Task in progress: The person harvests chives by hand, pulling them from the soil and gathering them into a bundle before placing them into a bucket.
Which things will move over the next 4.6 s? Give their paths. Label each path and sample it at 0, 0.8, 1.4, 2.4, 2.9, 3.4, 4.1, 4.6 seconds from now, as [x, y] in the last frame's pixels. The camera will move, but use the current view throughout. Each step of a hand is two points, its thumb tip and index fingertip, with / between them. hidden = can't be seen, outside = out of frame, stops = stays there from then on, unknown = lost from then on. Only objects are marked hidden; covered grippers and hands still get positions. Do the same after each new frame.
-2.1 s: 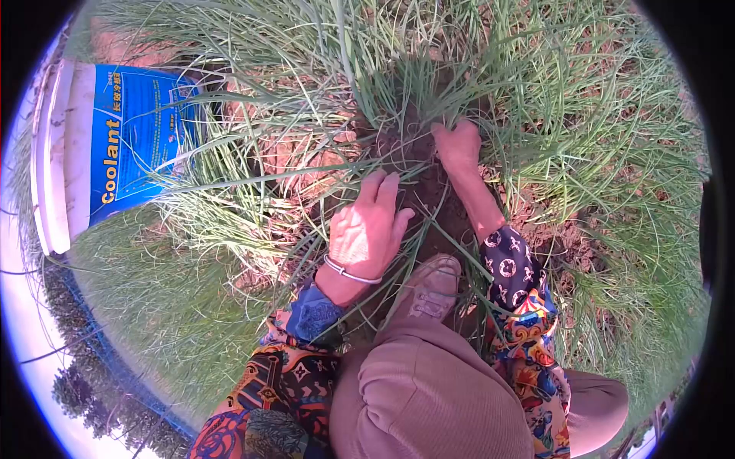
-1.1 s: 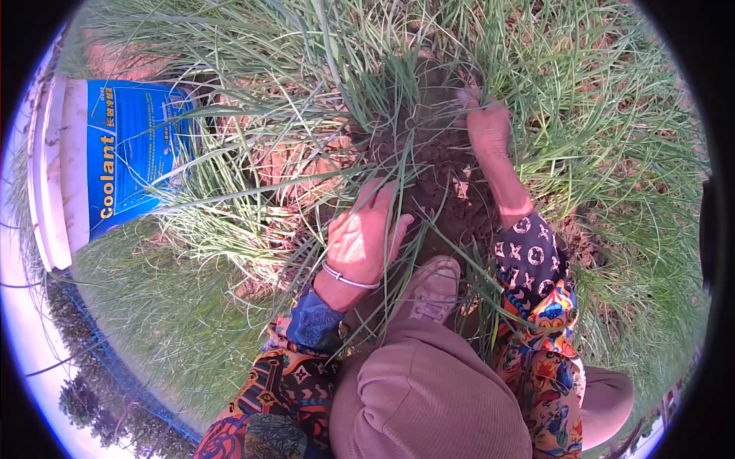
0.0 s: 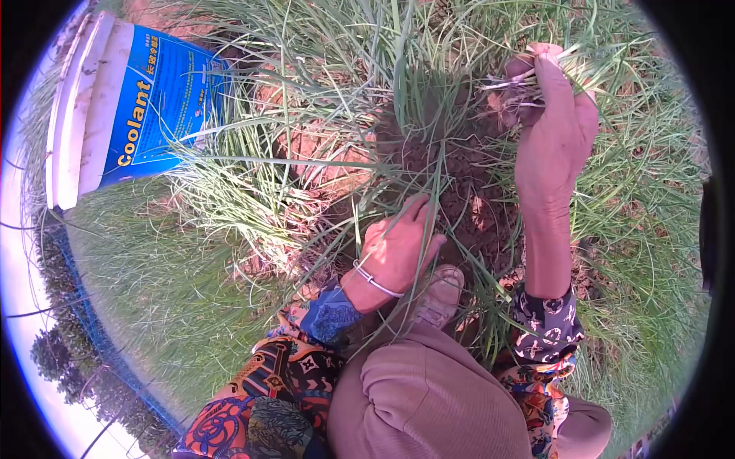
bunch of green chives: hidden hidden [471, 149] [493, 199] [516, 204] [487, 189] stops
left hand: [437, 243]/[430, 203] [581, 274]/[576, 249] [489, 158]/[482, 154] [510, 221]/[510, 195] [532, 225]/[531, 189] [510, 201]/[509, 196] [504, 202]/[501, 196] [503, 204]/[501, 195]
right hand: [537, 58]/[517, 54] [548, 248]/[560, 251] [498, 281]/[502, 270] [577, 214]/[548, 218] [501, 263]/[513, 243] [540, 243]/[544, 247] [551, 216]/[545, 213] [554, 190]/[555, 186]

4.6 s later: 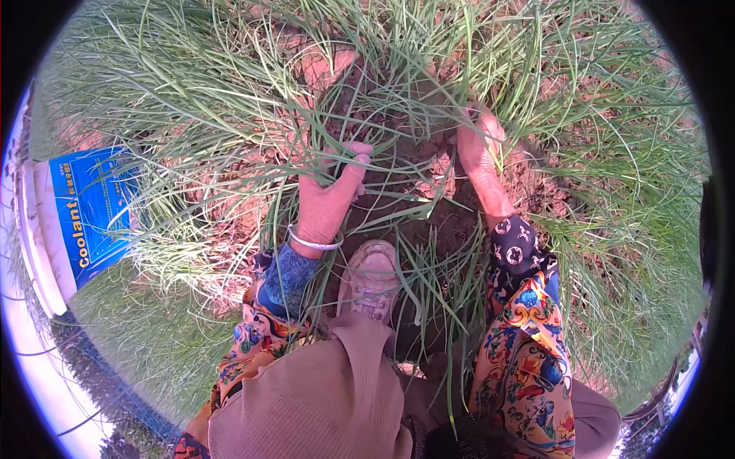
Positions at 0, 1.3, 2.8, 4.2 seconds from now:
bunch of green chives: [339, 158] [335, 166] [321, 161] [311, 170]
left hand: [365, 160]/[366, 151] [359, 168]/[360, 154] [342, 159]/[339, 146] [333, 157]/[332, 146]
right hand: [462, 112]/[465, 107] [430, 129]/[435, 124] [407, 125]/[408, 118] [346, 111]/[358, 98]

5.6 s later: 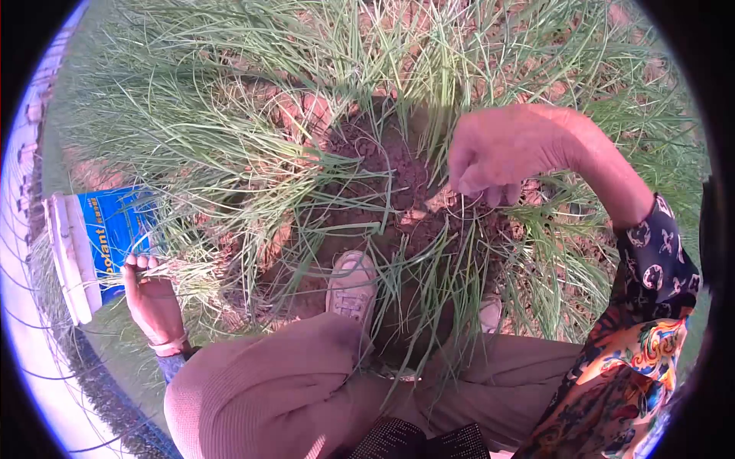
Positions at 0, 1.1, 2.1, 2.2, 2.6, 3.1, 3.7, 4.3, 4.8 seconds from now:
small bunch of chive leaves: hidden [401, 228] [419, 276] [416, 276] [406, 274] [407, 279] [407, 286] hidden hidden
left hand: [123, 270]/[132, 260] [404, 324]/[410, 273] [404, 343]/[409, 306] [404, 343]/[405, 305] [396, 348]/[392, 310] unknown
right hand: [471, 185]/[474, 188] [436, 213]/[427, 194] [513, 161]/[506, 159] [509, 159]/[505, 158] [494, 137]/[498, 138] [491, 139]/[496, 133] [490, 148]/[489, 141] [411, 105]/[413, 106] [411, 105]/[417, 111]

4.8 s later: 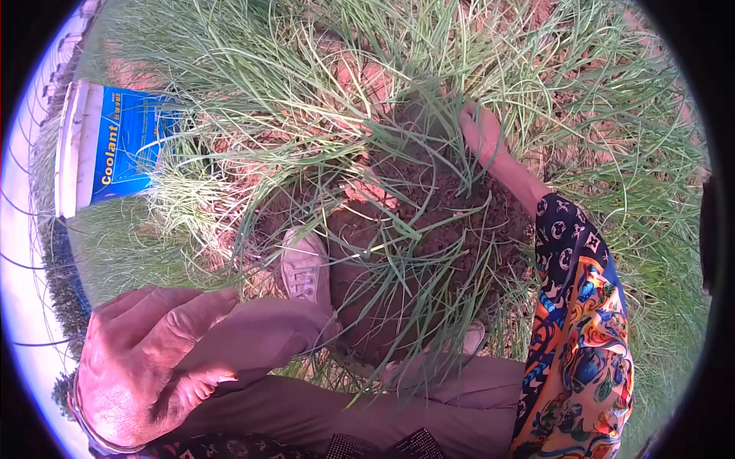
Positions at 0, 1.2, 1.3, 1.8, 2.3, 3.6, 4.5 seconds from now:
left hand: [253, 384]/[210, 299] [435, 203]/[446, 192] [433, 211]/[442, 198] [416, 199]/[428, 179] [403, 197]/[415, 179] [408, 104]/[398, 98] [404, 131]/[402, 127]
right hand: [460, 112]/[463, 120] [512, 36]/[500, 48] [467, 70]/[462, 82] [407, 116]/[409, 110] [395, 105]/[413, 101] [416, 132]/[411, 116] [440, 96]/[436, 95]

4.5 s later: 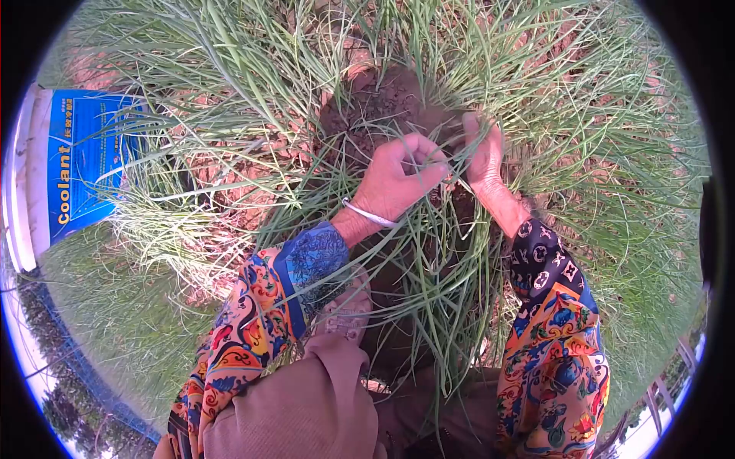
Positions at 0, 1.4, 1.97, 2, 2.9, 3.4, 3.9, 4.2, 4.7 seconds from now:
large bundle of chives: hidden [469, 90] [473, 96] [474, 96] [466, 88] [475, 95] [485, 89] [460, 84] [465, 93]
left hand: [447, 169]/[440, 161] [469, 193]/[464, 189] [462, 195]/[458, 185] [462, 195]/[459, 186] [472, 204]/[468, 197] [467, 202]/[464, 196] [466, 200]/[462, 192] [470, 204]/[467, 196] [471, 210]/[466, 203]
right hand: [465, 118]/[459, 115] [445, 101]/[455, 94] [456, 112]/[455, 110] [455, 111]/[454, 110] [454, 100]/[456, 102] [457, 106]/[458, 111] [463, 98]/[459, 102] [442, 98]/[450, 98] [433, 112]/[430, 113]

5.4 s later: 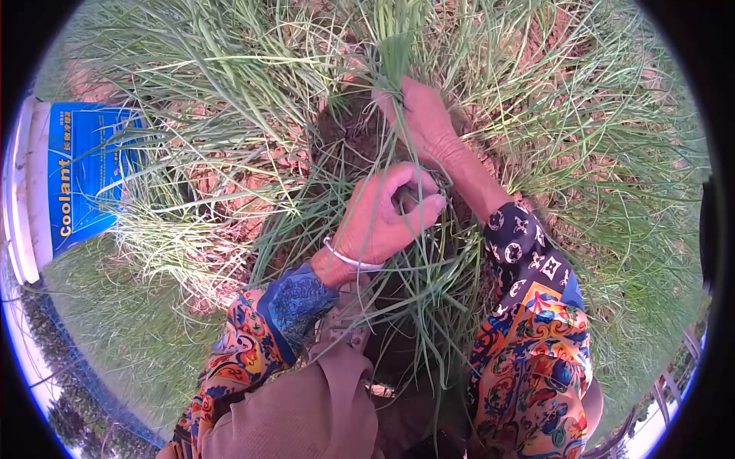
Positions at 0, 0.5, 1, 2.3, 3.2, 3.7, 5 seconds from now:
large bundle of chives: [394, 69] [328, 99] [281, 109] [275, 113] [274, 112] [277, 115] [315, 103]
small tuft of chives: hidden hidden hidden [489, 102] [471, 94] [477, 101] [345, 55]
left hand: [433, 204]/[424, 192] [346, 100]/[377, 97] [286, 89]/[319, 103] [290, 101]/[321, 105] [285, 101]/[319, 106] [289, 100]/[324, 108] [364, 102]/[357, 75]
right hand: [379, 95]/[380, 88] [354, 160]/[361, 137] [448, 164]/[453, 159] [480, 114]/[477, 114] [460, 108]/[464, 112] [456, 118]/[457, 119] [365, 105]/[382, 99]

